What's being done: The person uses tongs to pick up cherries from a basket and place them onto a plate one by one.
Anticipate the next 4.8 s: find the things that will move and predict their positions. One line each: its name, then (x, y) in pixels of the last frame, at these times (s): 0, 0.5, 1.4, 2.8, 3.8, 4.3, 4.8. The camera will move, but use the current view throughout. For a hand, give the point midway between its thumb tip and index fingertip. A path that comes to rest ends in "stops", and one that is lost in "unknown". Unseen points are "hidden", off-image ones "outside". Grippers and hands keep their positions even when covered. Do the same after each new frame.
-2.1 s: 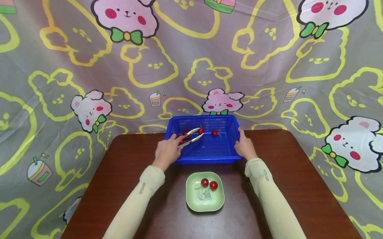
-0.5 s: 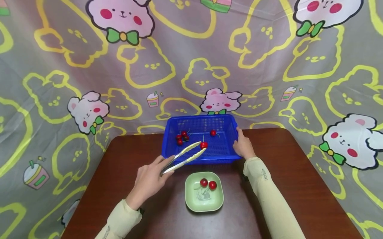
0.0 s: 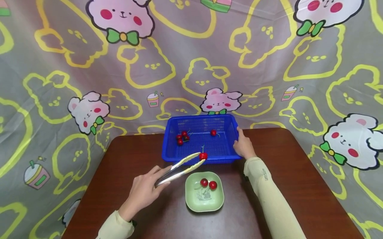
metal tongs with pale yellow tips: (180, 170) (178, 180) (172, 189) (174, 160) (177, 141) stops
red cherry: (203, 156) (204, 167) (198, 191) stops
left hand: (171, 176) (169, 185) (165, 193) (167, 165) (171, 144) stops

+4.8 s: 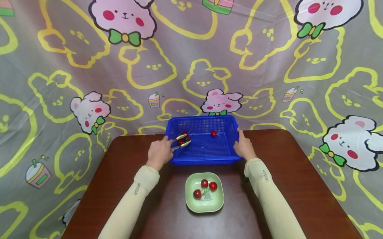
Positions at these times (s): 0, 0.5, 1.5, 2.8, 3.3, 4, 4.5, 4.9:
metal tongs with pale yellow tips: (179, 143) (180, 143) (181, 141) (178, 150) (176, 161) (175, 181) (172, 188) (172, 190)
red cherry: (187, 139) (188, 138) (196, 131) (198, 135) (199, 146) (201, 167) (198, 176) (197, 180)
left hand: (172, 147) (172, 147) (175, 145) (169, 158) (166, 170) (164, 188) (163, 193) (163, 195)

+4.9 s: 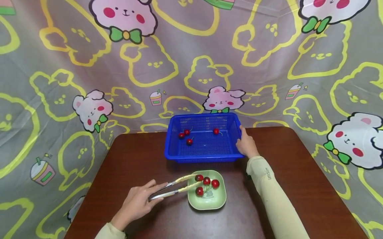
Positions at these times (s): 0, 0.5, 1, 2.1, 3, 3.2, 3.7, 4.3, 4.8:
metal tongs with pale yellow tips: (174, 188) (174, 188) (173, 187) (178, 144) (180, 144) (180, 146) (181, 146) (182, 144) (182, 142)
red cherry: (190, 141) (190, 141) (190, 141) (190, 141) (190, 141) (190, 141) (190, 142) (192, 140) (196, 134)
left hand: (165, 192) (165, 193) (166, 191) (169, 151) (173, 148) (173, 148) (172, 148) (174, 148) (175, 147)

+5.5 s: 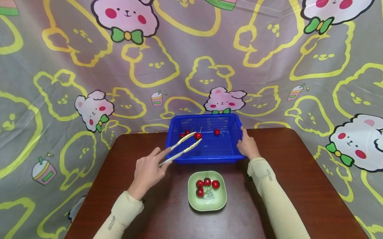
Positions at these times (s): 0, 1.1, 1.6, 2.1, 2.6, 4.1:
metal tongs with pale yellow tips: (180, 149) (180, 179) (184, 189) (186, 193) (185, 194) (183, 178)
red cherry: (198, 136) (207, 167) (210, 180) (210, 188) stops
left hand: (171, 156) (170, 185) (174, 193) (176, 197) (176, 198) (173, 182)

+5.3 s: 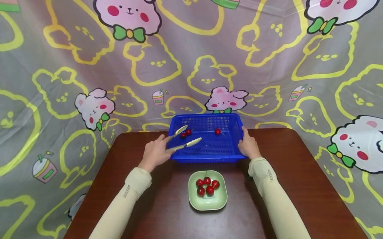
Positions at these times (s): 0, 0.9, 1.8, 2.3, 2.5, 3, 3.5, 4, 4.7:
metal tongs with pale yellow tips: (181, 139) (183, 141) (182, 142) (182, 144) (182, 144) (184, 141) (188, 142) (190, 147) (188, 154)
red cherry: (183, 135) (183, 135) (183, 141) (185, 143) (186, 142) (192, 136) (199, 135) (204, 138) (204, 143)
left hand: (174, 144) (174, 146) (174, 148) (173, 151) (174, 150) (178, 146) (181, 147) (183, 153) (180, 159)

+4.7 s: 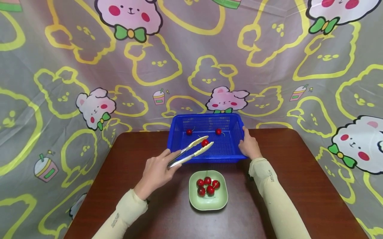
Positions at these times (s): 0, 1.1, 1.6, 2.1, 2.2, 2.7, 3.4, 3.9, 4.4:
metal tongs with pale yellow tips: (189, 153) (190, 179) (195, 183) (196, 183) (196, 183) (196, 183) (197, 183) (195, 180) (191, 156)
red cherry: (205, 143) (211, 169) (215, 177) stops
left hand: (181, 159) (182, 183) (186, 187) (190, 186) (190, 186) (189, 186) (190, 186) (188, 182) (184, 162)

